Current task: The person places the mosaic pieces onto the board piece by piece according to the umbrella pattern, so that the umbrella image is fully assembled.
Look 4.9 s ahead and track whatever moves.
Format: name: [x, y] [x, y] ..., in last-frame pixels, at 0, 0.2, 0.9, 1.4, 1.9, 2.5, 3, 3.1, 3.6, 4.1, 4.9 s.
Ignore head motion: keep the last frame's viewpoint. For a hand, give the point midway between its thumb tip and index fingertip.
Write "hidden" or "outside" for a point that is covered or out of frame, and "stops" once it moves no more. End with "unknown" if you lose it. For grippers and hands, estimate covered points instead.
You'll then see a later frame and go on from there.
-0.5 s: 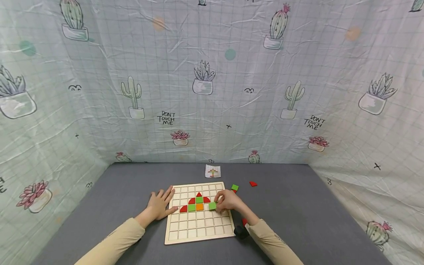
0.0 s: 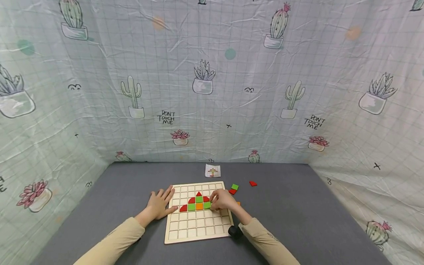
red quarter-circle tile: [253, 183] [253, 183] [253, 183] [253, 183] [252, 182] [251, 187] [252, 188] [252, 188] [249, 190] [234, 195] [216, 204]
right hand: [209, 206] [209, 206] [228, 196] [248, 189] [253, 183] [251, 188] [251, 189] [251, 190] [248, 192] [232, 197] [214, 206]

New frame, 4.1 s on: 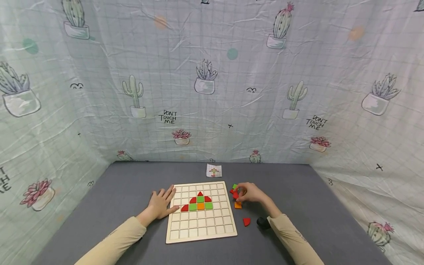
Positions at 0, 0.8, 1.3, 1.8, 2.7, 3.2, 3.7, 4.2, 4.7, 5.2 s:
red quarter-circle tile: [236, 195] [218, 204] stops
green square tile: [235, 186] [235, 186] [235, 186] [235, 186] [235, 186] [235, 186] [236, 186] [238, 190] [239, 192] [233, 198]
right hand: [234, 197] [216, 206] [215, 206] [216, 206] [234, 195] [239, 189] [236, 187] [239, 191] [240, 194] [234, 200]

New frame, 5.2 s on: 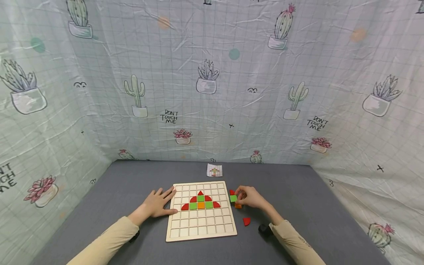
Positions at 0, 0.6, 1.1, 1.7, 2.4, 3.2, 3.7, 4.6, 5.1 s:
green square tile: [233, 198] [218, 208] [206, 213] [202, 213] stops
right hand: [234, 200] [219, 210] [207, 216] [204, 214] [203, 212] [225, 206] [237, 207] [242, 205] [242, 205]

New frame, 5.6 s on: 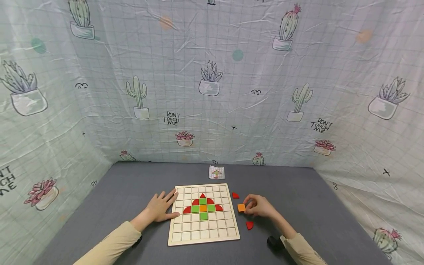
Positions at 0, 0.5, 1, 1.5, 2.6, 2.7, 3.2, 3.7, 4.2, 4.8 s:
orange square tile: [241, 208] [233, 214] [221, 221] [211, 225] [204, 225] stops
right hand: [243, 209] [234, 216] [223, 224] [213, 227] [206, 228] [206, 228] [206, 227] [212, 221] [232, 220] [250, 225]

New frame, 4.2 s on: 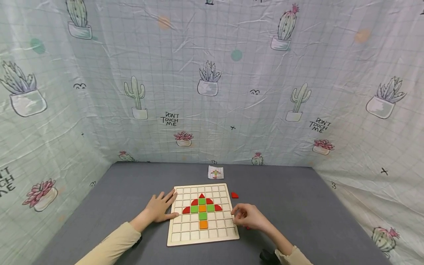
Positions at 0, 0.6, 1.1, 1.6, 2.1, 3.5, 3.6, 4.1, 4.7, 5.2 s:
red quarter-circle tile: [249, 224] [249, 224] [249, 224] [249, 224] [249, 223] [243, 216] [241, 217] [226, 222] [211, 231] [206, 233]
right hand: [232, 220] [249, 224] [251, 227] [250, 227] [246, 226] [240, 219] [238, 220] [223, 226] [209, 234] [205, 237]

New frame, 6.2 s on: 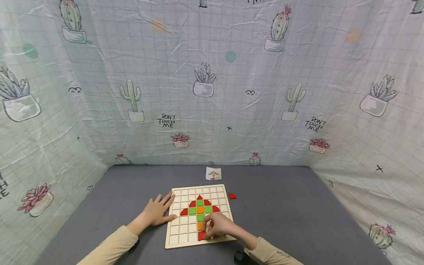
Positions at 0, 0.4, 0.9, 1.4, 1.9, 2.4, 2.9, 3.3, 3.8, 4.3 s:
right hand: [203, 237] [203, 235] [207, 224] [224, 206] [233, 197] [232, 198] [229, 198] [230, 199] [233, 199] [233, 199]

